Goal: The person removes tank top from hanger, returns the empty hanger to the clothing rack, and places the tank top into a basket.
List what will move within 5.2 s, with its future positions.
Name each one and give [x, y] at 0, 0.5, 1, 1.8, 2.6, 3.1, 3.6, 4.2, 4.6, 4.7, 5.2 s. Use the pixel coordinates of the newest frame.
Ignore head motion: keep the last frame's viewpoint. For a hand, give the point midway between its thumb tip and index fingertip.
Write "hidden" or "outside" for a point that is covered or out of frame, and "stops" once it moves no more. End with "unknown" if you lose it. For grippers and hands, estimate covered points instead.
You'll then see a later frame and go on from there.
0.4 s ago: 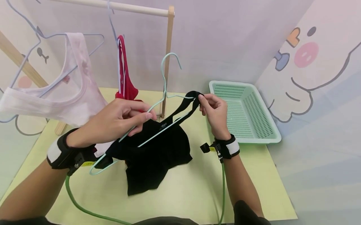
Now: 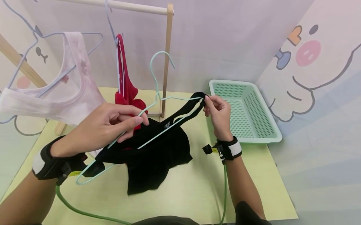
black tank top: [155, 153] [155, 152] [153, 156] [148, 156] [153, 152] [153, 154] stops
mint green hanger: [151, 122] [144, 119] [158, 109] [170, 104] [160, 92] [157, 86] [155, 89] [133, 122] [110, 129] [113, 121] [132, 79]
left hand: [147, 124] [135, 123] [150, 114] [167, 108] [159, 96] [158, 93] [156, 99] [132, 132] [110, 137] [114, 130] [143, 73]
right hand: [207, 99] [206, 105] [183, 121] [149, 159] [145, 180] [145, 185] [150, 185] stops

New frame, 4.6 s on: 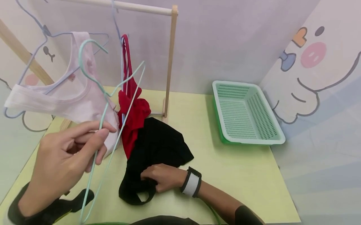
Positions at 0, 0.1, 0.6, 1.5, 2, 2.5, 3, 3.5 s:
mint green hanger: [114, 125] [117, 117] [135, 78] [146, 79] [149, 74] stops
left hand: [114, 132] [117, 126] [146, 72] [157, 73] [150, 82] [159, 158] [158, 160] unknown
right hand: [152, 181] [152, 181] [153, 181] [153, 183] [152, 181] [163, 160] [167, 157] unknown

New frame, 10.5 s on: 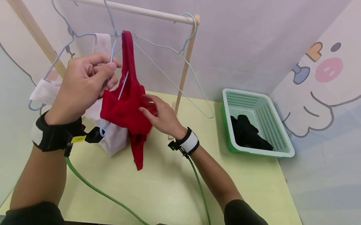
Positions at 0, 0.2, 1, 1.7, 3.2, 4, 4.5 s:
red tank top: [130, 111] [128, 112] [129, 125] [134, 144] [167, 171] [166, 161] [164, 161]
blue hanger: [115, 69] [114, 70] [115, 93] [126, 133] [179, 151] [173, 137] [176, 139]
left hand: [122, 68] [120, 72] [119, 98] [126, 146] [163, 171] [164, 150] [167, 151]
right hand: [145, 103] [151, 102] [183, 93] [183, 92] [184, 99] [225, 105] [210, 114]

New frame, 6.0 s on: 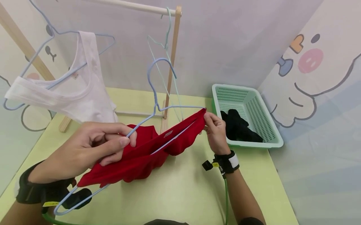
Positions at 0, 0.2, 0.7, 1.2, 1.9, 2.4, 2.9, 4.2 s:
red tank top: [147, 152] [145, 152] [143, 151] [136, 159] [135, 158] [136, 162] [139, 165] [143, 162]
blue hanger: [148, 134] [146, 134] [142, 129] [154, 119] [151, 114] [152, 110] [153, 106] [139, 116]
left hand: [131, 145] [130, 144] [121, 140] [138, 131] [141, 125] [144, 121] [149, 115] [130, 129]
right hand: [205, 115] [201, 118] [200, 120] [161, 151] [147, 179] [151, 186] [155, 191] [166, 169]

